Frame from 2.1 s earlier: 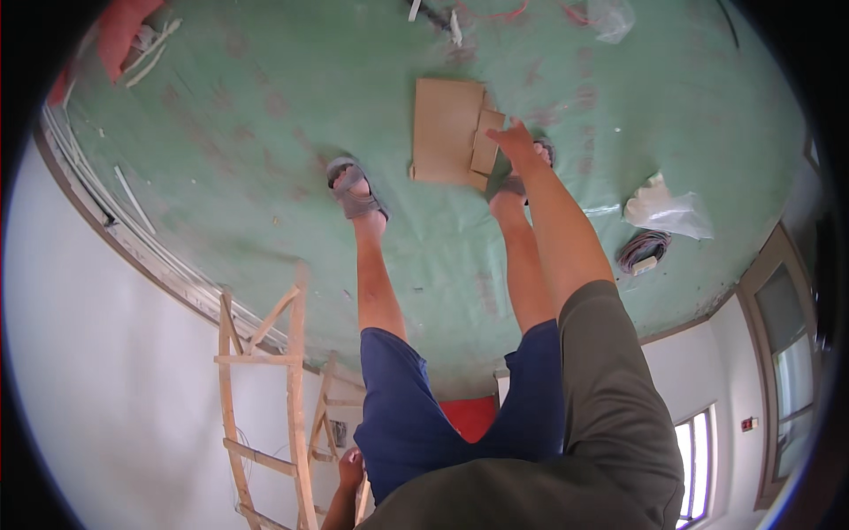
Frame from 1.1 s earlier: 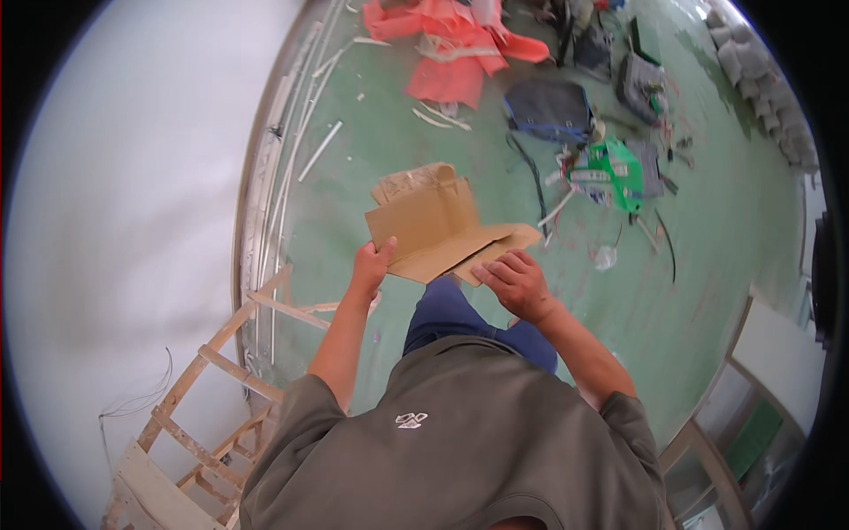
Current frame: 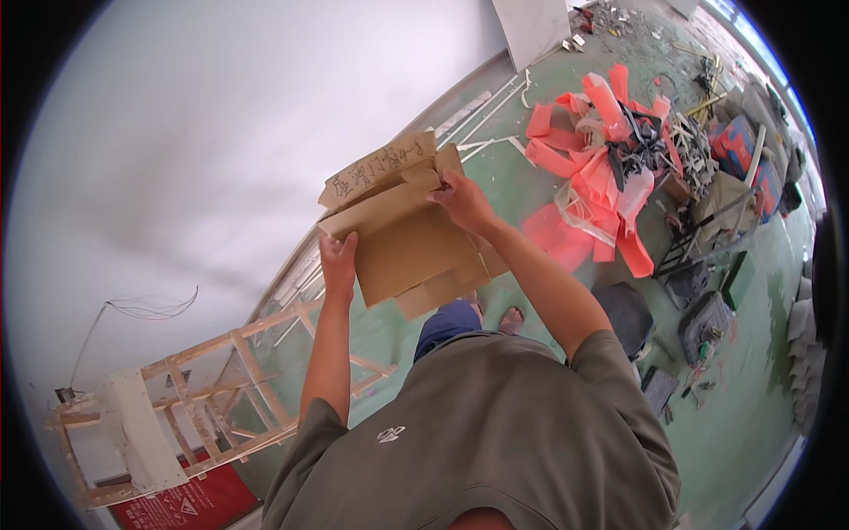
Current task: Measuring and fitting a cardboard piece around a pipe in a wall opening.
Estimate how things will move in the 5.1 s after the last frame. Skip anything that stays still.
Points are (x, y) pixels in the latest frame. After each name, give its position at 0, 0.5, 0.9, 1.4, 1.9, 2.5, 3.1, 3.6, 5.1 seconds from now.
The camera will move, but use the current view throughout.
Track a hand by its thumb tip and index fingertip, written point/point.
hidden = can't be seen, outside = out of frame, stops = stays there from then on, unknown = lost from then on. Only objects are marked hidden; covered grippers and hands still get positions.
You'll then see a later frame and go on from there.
flattened brown cardboard box: (409, 232) (444, 134) (454, 97) (448, 28) outside outside outside outside outside
left hand: (349, 234)/(337, 225) (407, 107)/(403, 87) (409, 59)/(409, 59) outside outside outside outside outside outside
right hand: (435, 197)/(442, 186) (448, 94)/(446, 83) (482, 38)/(476, 43) (554, 46)/(545, 52) (606, 101)/(601, 103) outside outside outside outside

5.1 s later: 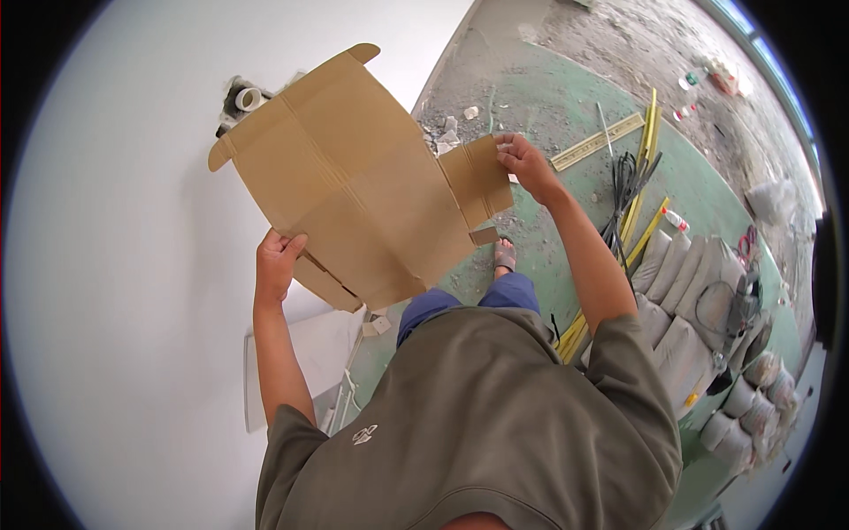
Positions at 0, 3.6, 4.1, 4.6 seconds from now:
flattened brown cardboard box: (358, 185) (518, 166) (511, 172) (505, 153)
left hand: (300, 235)/(299, 219) (426, 134)/(424, 140) (423, 100)/(414, 105) (426, 76)/(413, 83)
right hand: (497, 157)/(490, 142) (616, 168)/(628, 145) (590, 188)/(588, 161) (582, 188)/(585, 183)

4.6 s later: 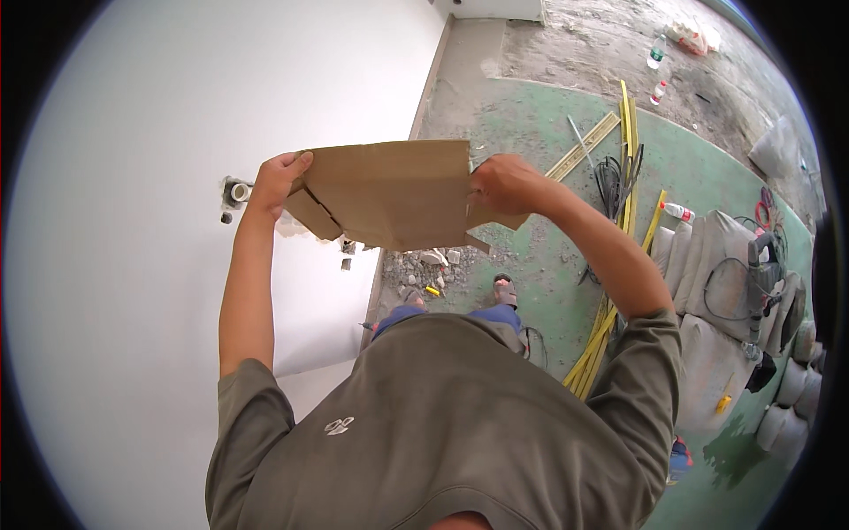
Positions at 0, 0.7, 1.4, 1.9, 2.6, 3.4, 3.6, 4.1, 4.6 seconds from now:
flattened brown cardboard box: (389, 192) (390, 185) (397, 196) (401, 193) (399, 195) (379, 191) (394, 189) (373, 215) (365, 298)
torn cardboard flap: hidden hidden hidden (486, 184) (490, 170) (506, 138) (541, 153) (618, 147) (548, 204)
left hand: (311, 153)/(313, 159) (315, 150)/(320, 157) (326, 166)/(332, 171) (327, 162)/(336, 168) (323, 164)/(335, 170) (309, 181)/(321, 187) (316, 176)/(329, 182) (308, 203)/(315, 209) (352, 326)/(351, 331)
right hand: (478, 200)/(485, 195) (469, 186)/(469, 187) (471, 197)/(461, 195) (498, 172)/(481, 170) (507, 155)/(489, 148) (542, 125)/(524, 120) (563, 137)/(560, 130) (651, 162)/(650, 161) (568, 198)/(568, 197)

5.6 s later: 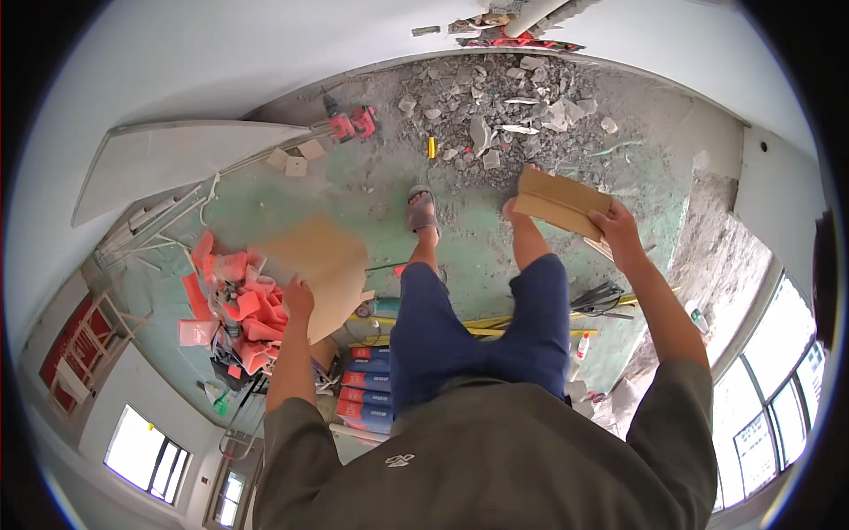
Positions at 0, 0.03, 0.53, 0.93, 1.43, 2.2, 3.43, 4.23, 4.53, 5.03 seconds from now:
flattened brown cardboard box: (316, 268) (319, 261) (320, 181) stops
torn cardboard flap: (562, 203) (556, 196) (552, 217) (511, 219) (468, 103) (518, 69) (475, 54) (461, 70) (465, 90) (458, 124)
left hand: (305, 282)/(302, 277) (308, 277)/(304, 271) (534, 332)/(520, 327) (531, 355)/(522, 353) (463, 101)/(458, 106) (503, 76)/(508, 72) (466, 68)/(460, 48) (449, 81)/(440, 69) (451, 85)/(450, 79) (467, 104)/(461, 105)
right hand: (592, 209)/(593, 198) (587, 199)/(588, 189) (575, 227)/(574, 222) (540, 226)/(537, 221) (497, 104)/(497, 102) (520, 86)/(522, 76) (481, 71)/(494, 52) (474, 70)/(474, 62) (488, 79)/(484, 71) (469, 113)/(479, 106)

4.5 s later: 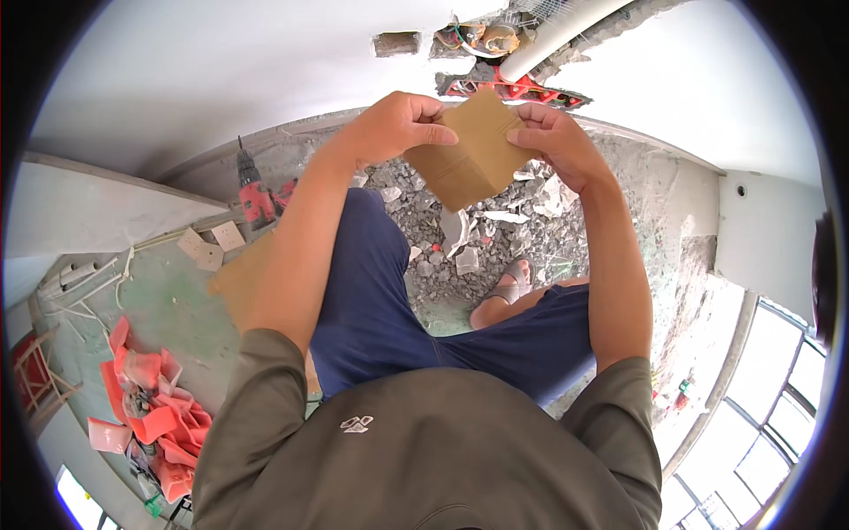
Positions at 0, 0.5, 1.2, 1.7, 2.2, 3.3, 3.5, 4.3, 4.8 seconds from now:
torn cardboard flap: (472, 148) (458, 206) (437, 219) (458, 194) (471, 151) (447, 129) (446, 127) (475, 111) (456, 79)
left hand: (454, 133)/(450, 128) (479, 169)/(465, 173) (458, 181)/(453, 192) (448, 141)/(460, 147) (440, 121)/(436, 110) (409, 121)/(422, 116) (409, 119)/(419, 114) (471, 120)/(472, 112) (440, 97)/(450, 80)
right hand: (511, 131)/(501, 121) (479, 186)/(491, 177) (455, 201)/(488, 192) (480, 167)/(492, 162) (529, 142)/(496, 119) (469, 145)/(469, 122) (469, 145)/(460, 120) (481, 115)/(476, 106) (486, 74)/(470, 74)

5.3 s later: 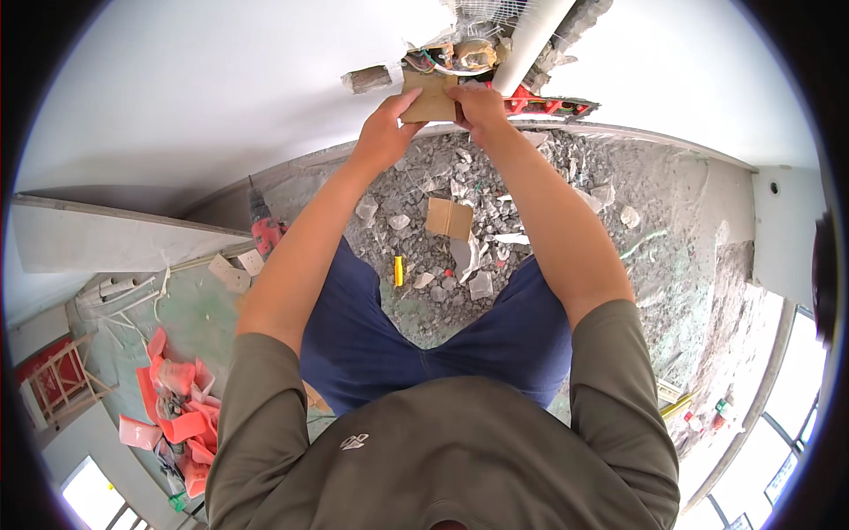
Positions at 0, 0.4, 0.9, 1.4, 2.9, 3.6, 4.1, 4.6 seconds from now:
torn cardboard flap: (430, 97) (431, 91) (429, 92) (422, 83) (432, 65) (423, 65) stops
left hand: (421, 118)/(418, 91) (424, 106)/(422, 80) (419, 110)/(417, 83) (401, 99)/(410, 81) (419, 70)/(429, 87) (432, 81)/(432, 89) (425, 82)/(431, 87) (433, 75)/(434, 86)
right hand: (445, 86)/(448, 90) (444, 76)/(445, 79) (441, 79)/(439, 93) (444, 75)/(442, 86) (442, 75)/(451, 89) (442, 71)/(445, 70) (432, 66)/(431, 63) (449, 73)/(446, 67)

